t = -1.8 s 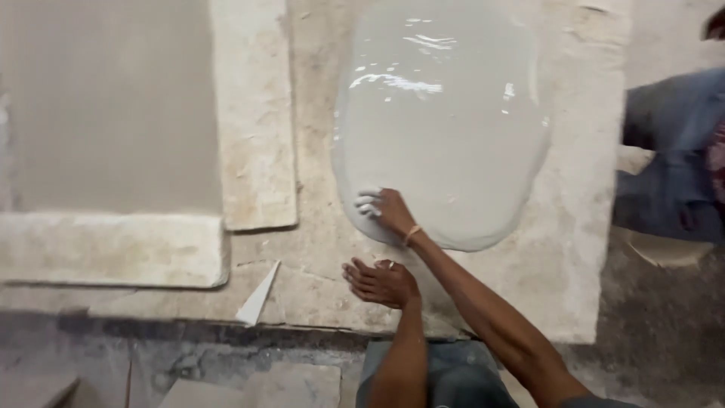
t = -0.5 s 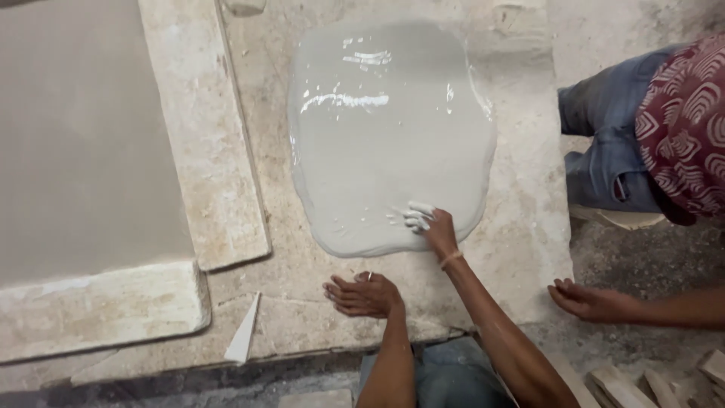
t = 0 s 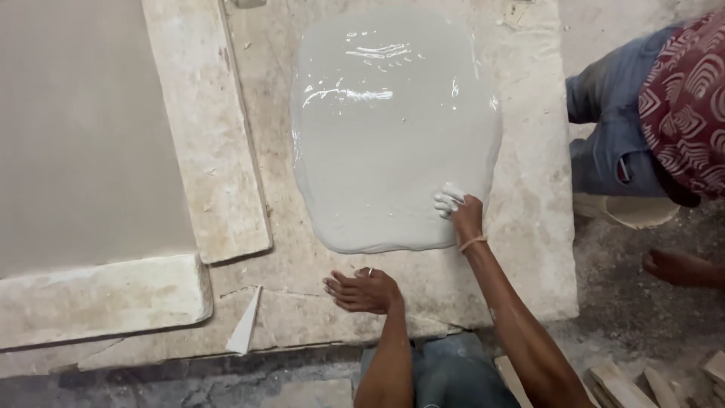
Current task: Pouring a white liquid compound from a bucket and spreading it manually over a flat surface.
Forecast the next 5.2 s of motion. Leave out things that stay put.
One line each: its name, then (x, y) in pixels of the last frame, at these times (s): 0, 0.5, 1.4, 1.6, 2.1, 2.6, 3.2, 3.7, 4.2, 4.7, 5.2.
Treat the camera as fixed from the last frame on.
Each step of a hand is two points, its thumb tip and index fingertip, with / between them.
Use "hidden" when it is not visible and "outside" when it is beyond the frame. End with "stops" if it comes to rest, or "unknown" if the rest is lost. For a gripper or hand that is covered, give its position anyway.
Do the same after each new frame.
right hand: (447, 202)/(441, 194) (394, 148)/(386, 139) (385, 87)/(375, 77) (383, 73)/(372, 62) (355, 42)/(345, 36) (331, 37)/(323, 34) (337, 32)/(329, 26) (375, 32)/(367, 25) (391, 24)/(382, 20) (418, 15)/(411, 3) (441, 21)/(436, 4)

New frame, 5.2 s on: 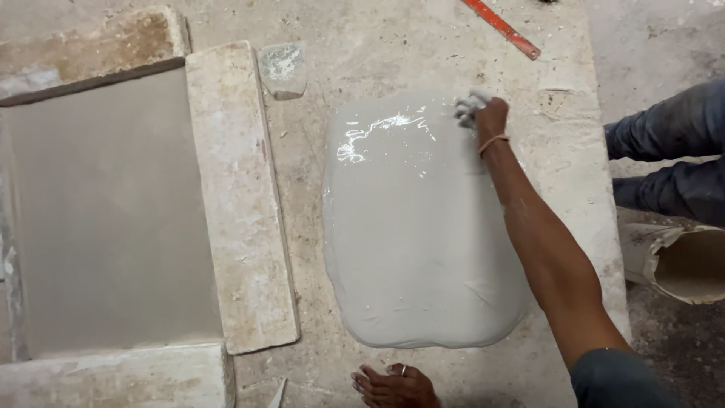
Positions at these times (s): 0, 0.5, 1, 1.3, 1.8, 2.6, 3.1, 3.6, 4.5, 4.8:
right hand: (475, 105)/(470, 89) (490, 96)/(487, 85) (493, 120)/(481, 113) (491, 142)/(477, 139) (504, 191)/(490, 189) (499, 267)/(482, 265) (471, 287)/(461, 281) (456, 211)/(436, 205) (425, 147)/(412, 146) (409, 129)/(397, 124)

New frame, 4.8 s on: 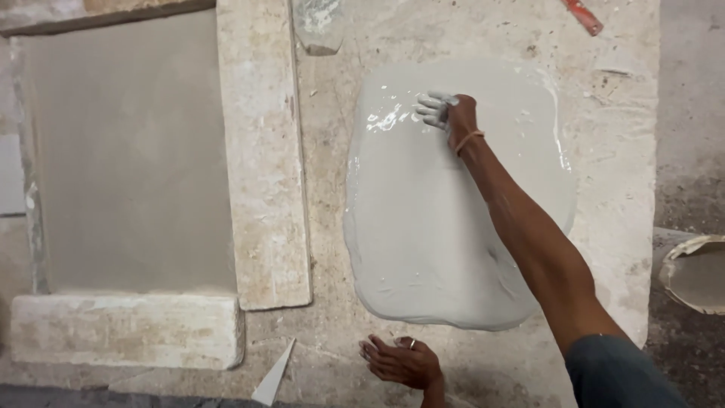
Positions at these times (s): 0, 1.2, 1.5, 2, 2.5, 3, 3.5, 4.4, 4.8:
right hand: (445, 101)/(431, 95) (402, 75)/(387, 70) (409, 115)/(397, 113) (399, 129)/(388, 131) (392, 94)/(377, 86) (388, 102)/(378, 103) (393, 158)/(376, 158) (386, 230)/(390, 239) (385, 263)/(390, 272)

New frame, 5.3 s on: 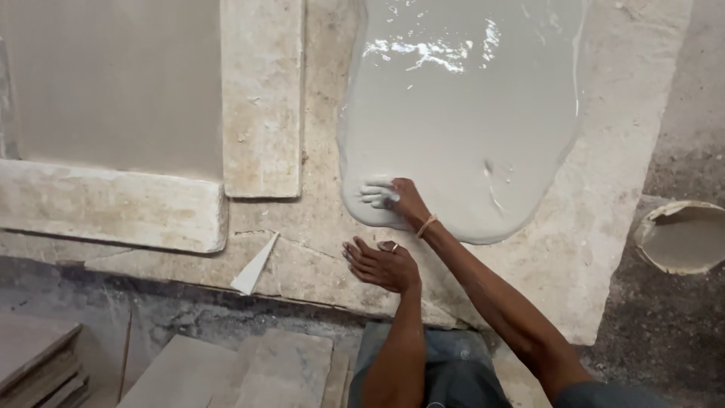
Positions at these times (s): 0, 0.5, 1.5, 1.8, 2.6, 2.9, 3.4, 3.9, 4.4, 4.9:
right hand: (378, 193)/(371, 189) (455, 192)/(455, 200) (523, 200)/(506, 184) (530, 185)/(512, 169) (551, 117)/(538, 109) (554, 97)/(537, 86) (568, 55)/(555, 45) (580, 17)/(563, 3) (498, 59)/(481, 49) (533, 12)/(517, 1)

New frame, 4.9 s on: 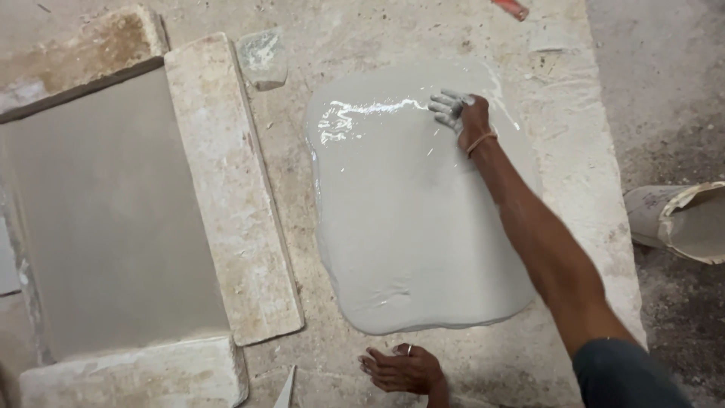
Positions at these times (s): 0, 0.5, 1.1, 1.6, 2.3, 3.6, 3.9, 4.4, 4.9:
right hand: (459, 99)/(442, 91) (476, 68)/(461, 64) (464, 111)/(447, 106) (410, 279)/(410, 285) (454, 245)/(438, 241) (455, 159)/(439, 154) (440, 136)/(421, 131) (406, 107)/(392, 109) (360, 121)/(345, 117)

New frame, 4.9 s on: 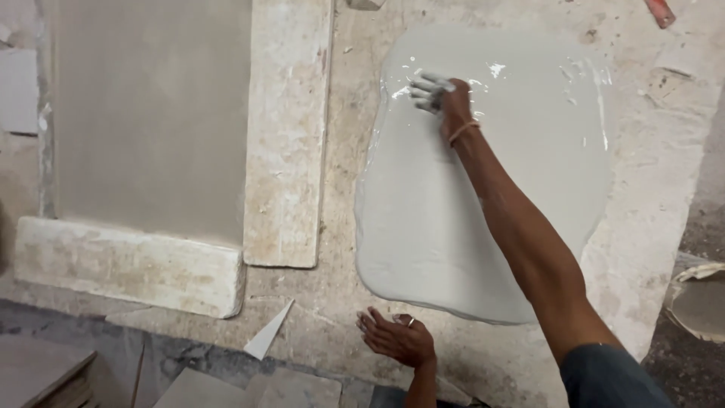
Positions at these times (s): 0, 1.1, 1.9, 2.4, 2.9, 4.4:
right hand: (441, 84)/(425, 74) (500, 60)/(483, 54) (585, 61)/(570, 54) (593, 88)/(572, 79) (584, 114)/(568, 103) (547, 253)/(541, 256)

